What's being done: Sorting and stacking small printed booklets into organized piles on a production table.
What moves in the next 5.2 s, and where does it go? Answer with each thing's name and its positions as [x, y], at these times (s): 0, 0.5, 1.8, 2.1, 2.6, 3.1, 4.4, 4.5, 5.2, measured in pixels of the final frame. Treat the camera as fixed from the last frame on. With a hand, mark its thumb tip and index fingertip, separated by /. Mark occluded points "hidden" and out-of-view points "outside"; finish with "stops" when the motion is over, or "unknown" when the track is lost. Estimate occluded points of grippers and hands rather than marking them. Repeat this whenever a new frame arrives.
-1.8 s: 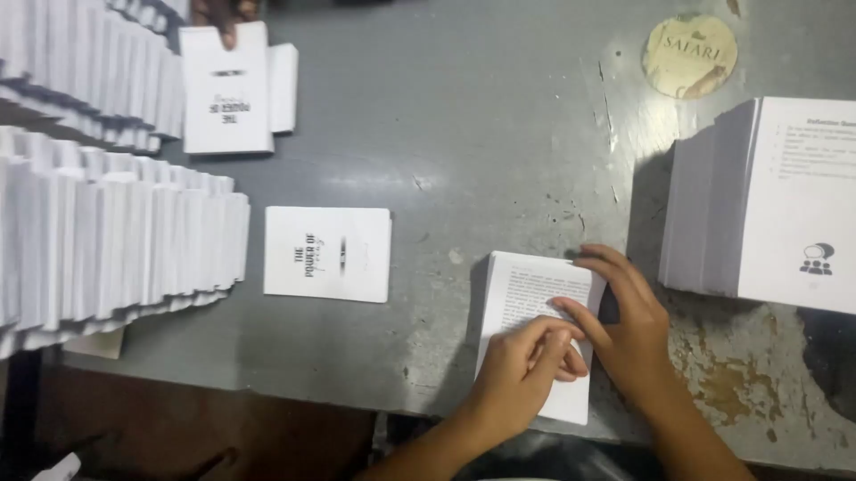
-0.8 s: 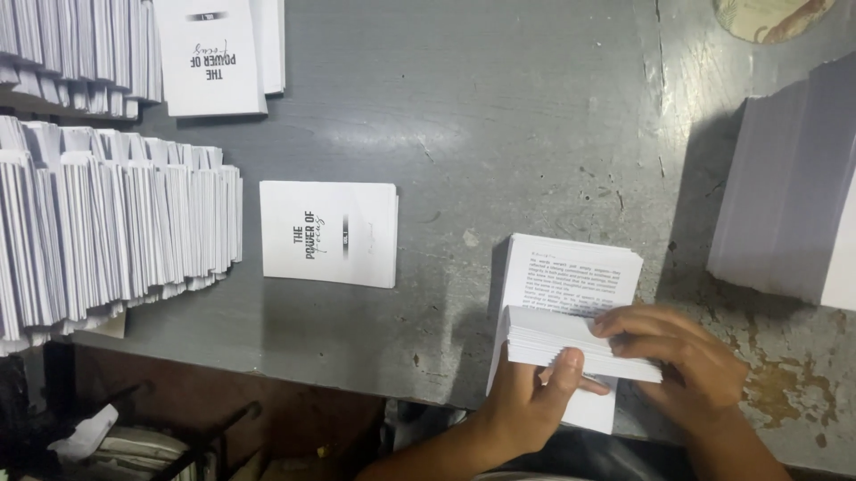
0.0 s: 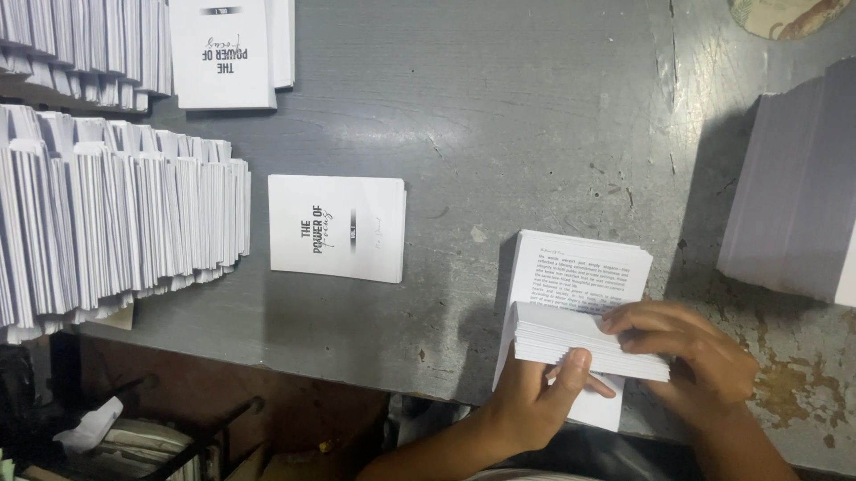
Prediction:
tall stack of pages with icon: [805, 187] [805, 187] [805, 187] outside outside [783, 301] [813, 446] stops
Power of Focus booklet: [588, 343] [579, 366] [441, 370] stops
left hand: [586, 354]/[603, 342] [572, 378]/[599, 389] [630, 443]/[633, 406] outside [569, 387]/[630, 343] [610, 411]/[630, 337] outside outside outside
right hand: [631, 367]/[629, 347] [607, 365]/[606, 340] outside outside outside/[845, 91] outside outside outside outside

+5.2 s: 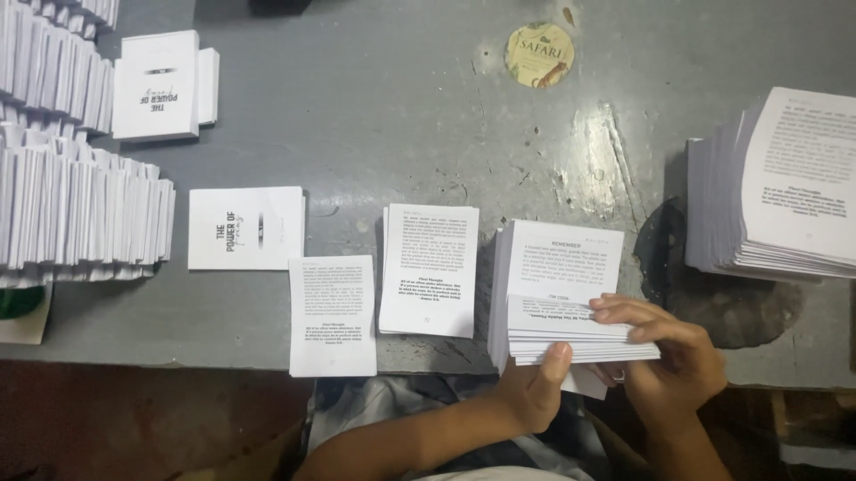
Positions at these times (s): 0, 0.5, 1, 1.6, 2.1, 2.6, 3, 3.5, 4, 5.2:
Power of Focus booklet: [332, 317] [332, 317] [332, 317] [323, 322] [249, 374] [325, 388] [302, 399] [296, 304] [310, 301] [280, 322]
page bundle with icon: [580, 331] [583, 331] [620, 289] [404, 384] [381, 390] hidden hidden hidden hidden hidden
left hand: [572, 343]/[618, 360] [572, 368]/[612, 375] [475, 333]/[514, 368] [301, 355]/[319, 373] [230, 418]/[230, 407] [344, 438]/[341, 423] [292, 421]/[226, 368] [276, 331]/[251, 294] [266, 340]/[240, 322] [231, 347]/[236, 315]
right hand: [622, 328]/[635, 337] [618, 343]/[671, 302] [664, 288]/[676, 313] [430, 382]/[439, 337] [406, 378]/[409, 341] [366, 358]/[357, 345] [357, 389]/[326, 372] unknown

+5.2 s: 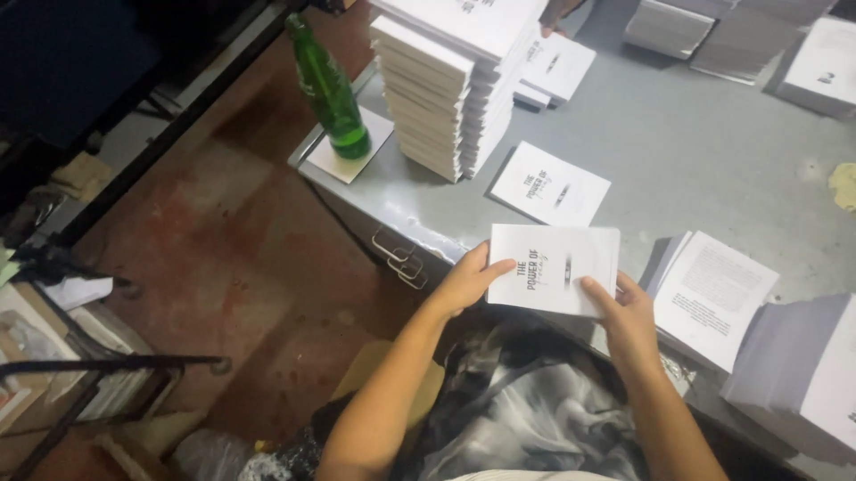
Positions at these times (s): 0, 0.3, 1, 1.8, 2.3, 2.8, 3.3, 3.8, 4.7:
Power of Focus booklet: [554, 270] [564, 241] [556, 186] [551, 193] stops
left hand: [519, 264]/[511, 246] [531, 255]/[522, 250] [484, 226]/[490, 191] [491, 224]/[499, 185] [506, 229]/[509, 199] [509, 226]/[512, 197] [510, 228]/[511, 194] [511, 231]/[513, 198] [542, 244]/[536, 208]
right hand: [577, 279]/[592, 266] [585, 254]/[606, 245] [576, 182]/[593, 173] [581, 193]/[601, 185] [579, 195]/[598, 187] [578, 195]/[606, 182] [575, 278]/[598, 249] [554, 248]/[577, 223] [736, 293]/[761, 263]

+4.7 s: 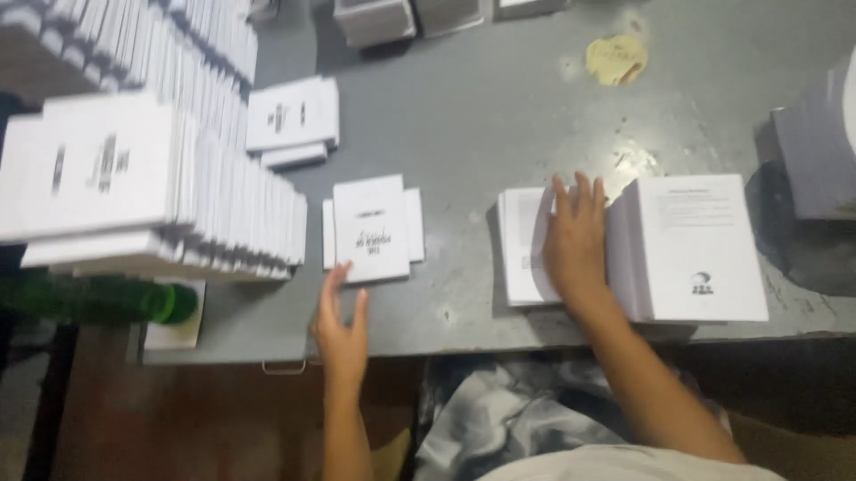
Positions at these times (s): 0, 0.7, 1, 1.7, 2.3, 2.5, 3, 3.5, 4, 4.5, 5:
short stack of text pages: [540, 246] [482, 308] [474, 309] [468, 283] [468, 283] [468, 283] [468, 283] [468, 283] [468, 283] [471, 302] [479, 182]
Power of Focus booklet: hidden hidden hidden [499, 329] [501, 333] [501, 333] [500, 334] [496, 346] [513, 332] [588, 409] [526, 344]
left hand: [369, 295]/[342, 267] [487, 292]/[507, 311] [481, 296]/[506, 317] [455, 287]/[503, 310] [453, 285]/[499, 300] [455, 291]/[506, 323] [453, 295]/[508, 327] [450, 298]/[497, 326] [508, 385]/[515, 390] [465, 358]/[485, 298] [508, 243]/[494, 181]
right hand: [557, 217]/[556, 182] [483, 284]/[494, 238] [486, 283]/[497, 252] [507, 299]/[509, 291] [508, 303]/[510, 294] [507, 303]/[510, 295] [511, 302]/[511, 293] [499, 310]/[501, 276] [535, 305]/[535, 296] [665, 479]/[638, 459] [557, 323]/[566, 321]

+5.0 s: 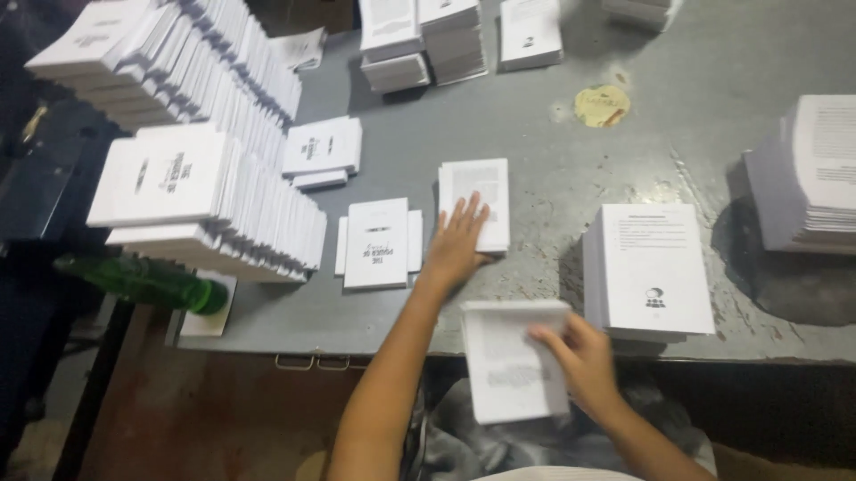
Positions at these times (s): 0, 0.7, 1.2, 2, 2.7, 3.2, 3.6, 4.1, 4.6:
short stack of text pages: [475, 206] [467, 186] stops
Power of Focus booklet: [516, 361] [492, 313] [487, 306] stops
page bundle with icon: hidden hidden hidden [659, 258] [660, 265] [661, 269] [660, 268] [682, 254] [569, 353]
left hand: [497, 260]/[486, 206] [527, 303]/[533, 280] [711, 259]/[728, 283] [654, 250]/[696, 278] [658, 259]/[694, 290] [654, 272]/[694, 301] [664, 285]/[697, 316] [649, 261]/[696, 291] [460, 355]/[489, 380]
right hand: [533, 332]/[542, 332] [526, 367]/[518, 314] [665, 247]/[700, 190] [678, 259]/[699, 245] [673, 268]/[703, 257] [670, 270]/[706, 252] [688, 272]/[718, 240] [720, 267]/[716, 274] [595, 342]/[598, 320]

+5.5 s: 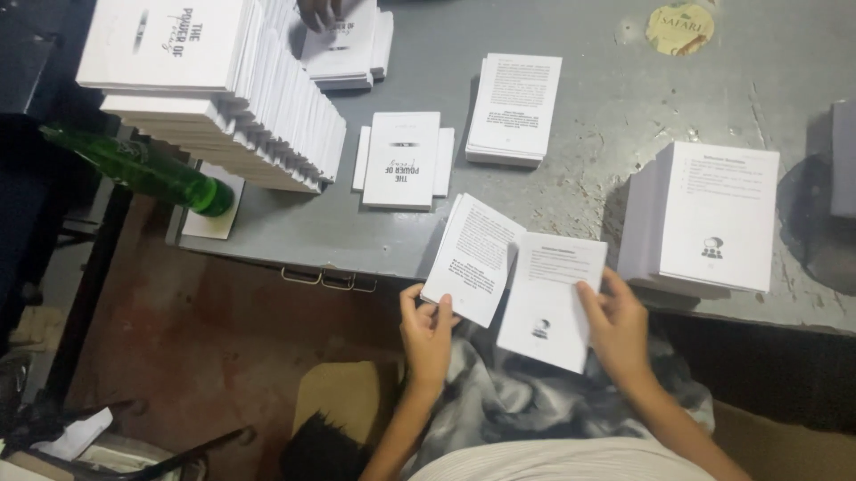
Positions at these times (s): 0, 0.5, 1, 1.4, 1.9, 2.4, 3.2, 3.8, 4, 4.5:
Power of Focus booklet: [472, 259] [492, 253] [530, 279] [489, 294] [512, 267] [511, 264] [504, 271] [513, 321] [496, 320] [410, 207]
page bundle with icon: [552, 301] [541, 286] hidden hidden hidden hidden hidden hidden hidden hidden
left hand: [450, 297]/[429, 286] [473, 308]/[463, 300] [521, 339]/[523, 313] [498, 309]/[472, 257] [496, 280]/[476, 255] [485, 269]/[471, 264] [476, 276]/[469, 263] [470, 310]/[468, 279] [470, 302]/[462, 294] [385, 214]/[376, 222]
right hand: [573, 284]/[585, 267] [564, 275]/[575, 244] [563, 271]/[553, 248] [533, 307]/[516, 283] [528, 284]/[545, 232] [541, 265]/[547, 252] [545, 283]/[549, 263] [535, 313]/[526, 287] [510, 310]/[509, 285] [446, 213]/[462, 201]

